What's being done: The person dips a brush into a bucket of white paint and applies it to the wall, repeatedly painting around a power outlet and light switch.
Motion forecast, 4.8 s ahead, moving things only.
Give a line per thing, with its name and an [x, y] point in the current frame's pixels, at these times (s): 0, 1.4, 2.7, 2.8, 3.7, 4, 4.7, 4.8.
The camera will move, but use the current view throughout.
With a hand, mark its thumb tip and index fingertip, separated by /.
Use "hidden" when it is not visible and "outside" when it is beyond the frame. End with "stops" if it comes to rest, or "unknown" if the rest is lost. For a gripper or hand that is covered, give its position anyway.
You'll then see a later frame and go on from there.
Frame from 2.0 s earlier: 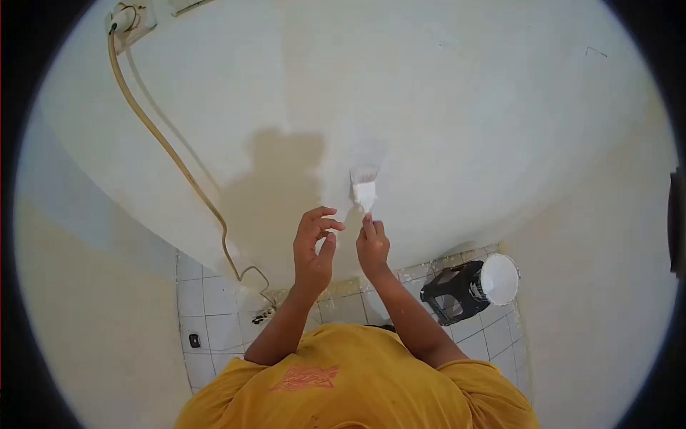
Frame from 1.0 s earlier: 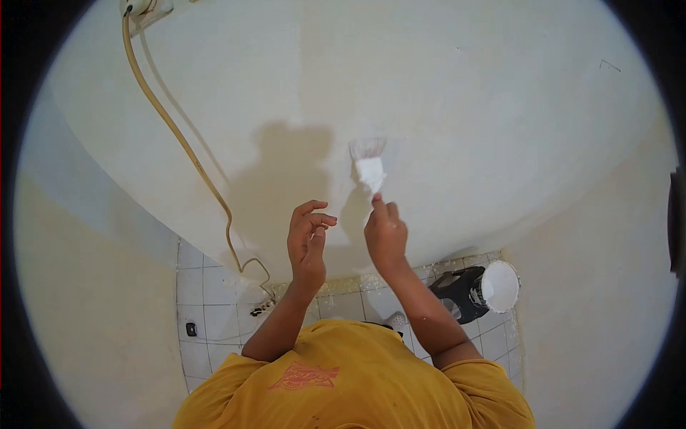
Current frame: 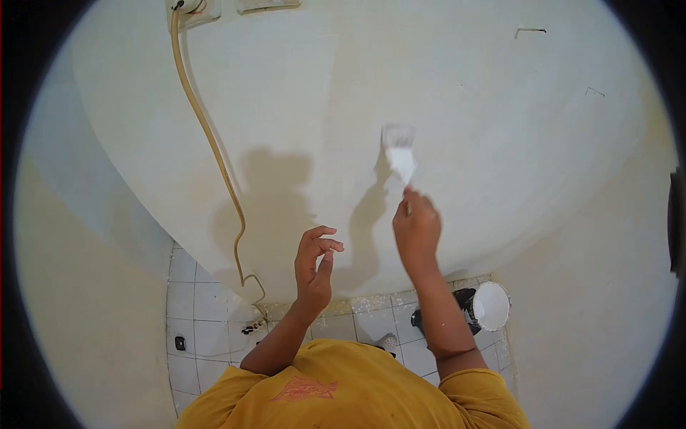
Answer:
paint-covered flat paintbrush: [401, 161] [379, 260] [487, 311] [485, 312] [474, 305] [483, 313] stops
left hand: [329, 255]/[339, 250] [403, 246]/[412, 243] [518, 305]/[516, 305] [515, 307]/[513, 307] [502, 301]/[501, 300] stops
right hand: [407, 200]/[406, 199] [389, 271]/[387, 268] [491, 314]/[491, 317] [490, 312]/[490, 314] [476, 311]/[475, 311] [484, 318]/[483, 316] [481, 322]/[481, 321] [484, 324]/[484, 322]

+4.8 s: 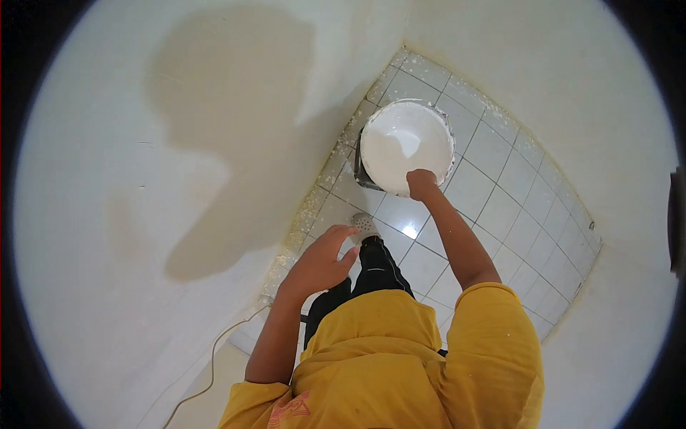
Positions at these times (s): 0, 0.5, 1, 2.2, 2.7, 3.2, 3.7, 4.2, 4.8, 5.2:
paint-covered flat paintbrush: [407, 178] [382, 167] [390, 166] [407, 180] [409, 187] [416, 187] [323, 220] [192, 331] [141, 382] [162, 389]
left hand: [356, 250]/[357, 231] [346, 254]/[347, 233] [333, 262]/[333, 239] [374, 285]/[374, 259] [369, 290]/[370, 265] [364, 308]/[368, 282] [296, 363]/[296, 339] [245, 411]/[245, 393] outside/[222, 424] outside
right hand: [414, 190]/[413, 185] [390, 175]/[391, 172] [394, 180]/[394, 182] [411, 194]/[410, 194] [412, 195]/[411, 197] [416, 197]/[415, 199] [339, 254]/[336, 252] [216, 344]/[216, 340] [160, 390]/[161, 385] [178, 394]/[181, 394]

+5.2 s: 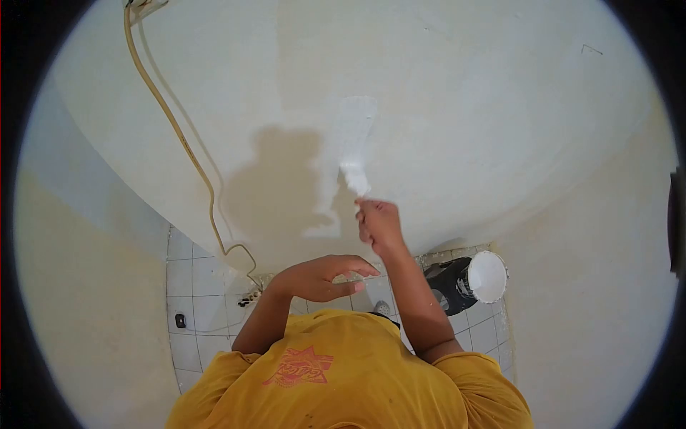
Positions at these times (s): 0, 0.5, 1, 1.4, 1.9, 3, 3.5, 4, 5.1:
paint-covered flat paintbrush: [356, 179] [373, 130] [364, 163] [373, 118] [354, 174] [396, 97] [342, 208] [377, 86] [327, 101]
left hand: [363, 287]/[375, 275] [368, 295]/[381, 283] [356, 290]/[369, 282] [359, 281]/[369, 274] [337, 270]/[349, 266] [331, 267]/[339, 266] [334, 271]/[344, 268] [334, 275]/[345, 269] [325, 271]/[336, 265]
right hand: [359, 201]/[356, 206] [372, 157]/[364, 171] [369, 179]/[366, 187] [373, 149]/[364, 158] [356, 193]/[354, 198] [402, 124]/[389, 132] [348, 222]/[344, 233] [392, 106]/[378, 122] [342, 130]/[331, 155]

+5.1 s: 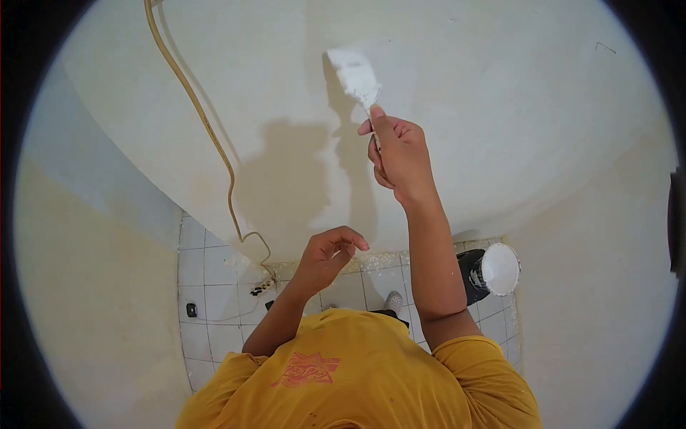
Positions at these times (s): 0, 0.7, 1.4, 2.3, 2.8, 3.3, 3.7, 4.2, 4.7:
paint-covered flat paintbrush: [359, 83] [361, 192] [371, 181] [378, 155] [382, 95] [372, 167] [396, 99] [370, 177] [391, 85]
left hand: [351, 254]/[363, 249] [349, 252]/[360, 247] [361, 256]/[371, 252] [362, 254]/[371, 251] [364, 256]/[373, 254] [357, 254]/[366, 251] [368, 255]/[379, 252] stops
right hand: [374, 111]/[362, 136] [362, 201]/[357, 214] [373, 201]/[369, 212] [380, 176]/[375, 196] [400, 110]/[387, 134] [379, 185]/[370, 205] [410, 119]/[401, 141] [378, 195]/[375, 215] [407, 105]/[396, 134]

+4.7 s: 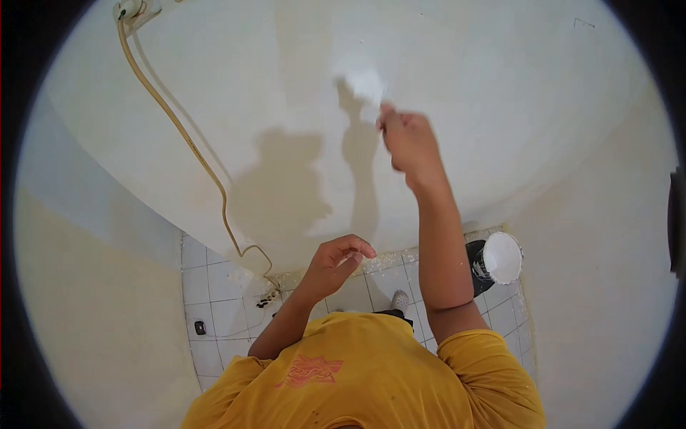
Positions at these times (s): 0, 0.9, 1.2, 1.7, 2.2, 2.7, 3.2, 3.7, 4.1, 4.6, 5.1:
paint-covered flat paintbrush: [369, 88] [400, 102] [415, 54] [375, 203] outside [359, 173] [395, 63] [363, 187] [366, 88] [371, 63] [350, 82]
left hand: [360, 259]/[370, 256] [367, 255]/[377, 253] [369, 256]/[379, 252] [369, 253]/[379, 251] [372, 258]/[384, 257] [364, 257]/[374, 253] stops
right hand: [387, 106]/[379, 136] [416, 114]/[409, 132] [421, 81]/[411, 108] [384, 204]/[377, 213] [416, 31]/[415, 35] [372, 205]/[370, 192] [414, 102]/[412, 94] [376, 215]/[373, 202] [398, 102]/[397, 106] [387, 121]/[387, 102] [378, 91]/[380, 90]

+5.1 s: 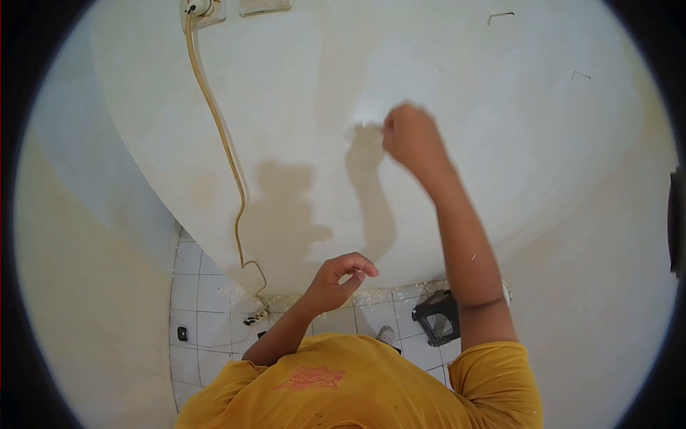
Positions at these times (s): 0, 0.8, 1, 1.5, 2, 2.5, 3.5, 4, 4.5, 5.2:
paint-covered flat paintbrush: [371, 120] [347, 164] [345, 190] [358, 47] [336, 122] [335, 151] [321, 153] [343, 20] [325, 158] [368, 42]
left hand: [361, 275]/[372, 275] [353, 276]/[363, 274] [352, 276]/[363, 276] [359, 280]/[369, 281] [354, 278]/[365, 278] [355, 279]/[365, 279] [348, 274]/[356, 273] [347, 276]/[357, 276] [337, 271]/[348, 269] [336, 275]/[348, 271]
right hand: [393, 131]/[394, 130] [356, 210]/[354, 191] [362, 212]/[360, 204] [392, 54]/[390, 52] [343, 167]/[341, 156] [357, 151]/[354, 147] [346, 185]/[341, 178] [380, 43]/[377, 34] [339, 197]/[340, 191] [392, 92]/[383, 70]

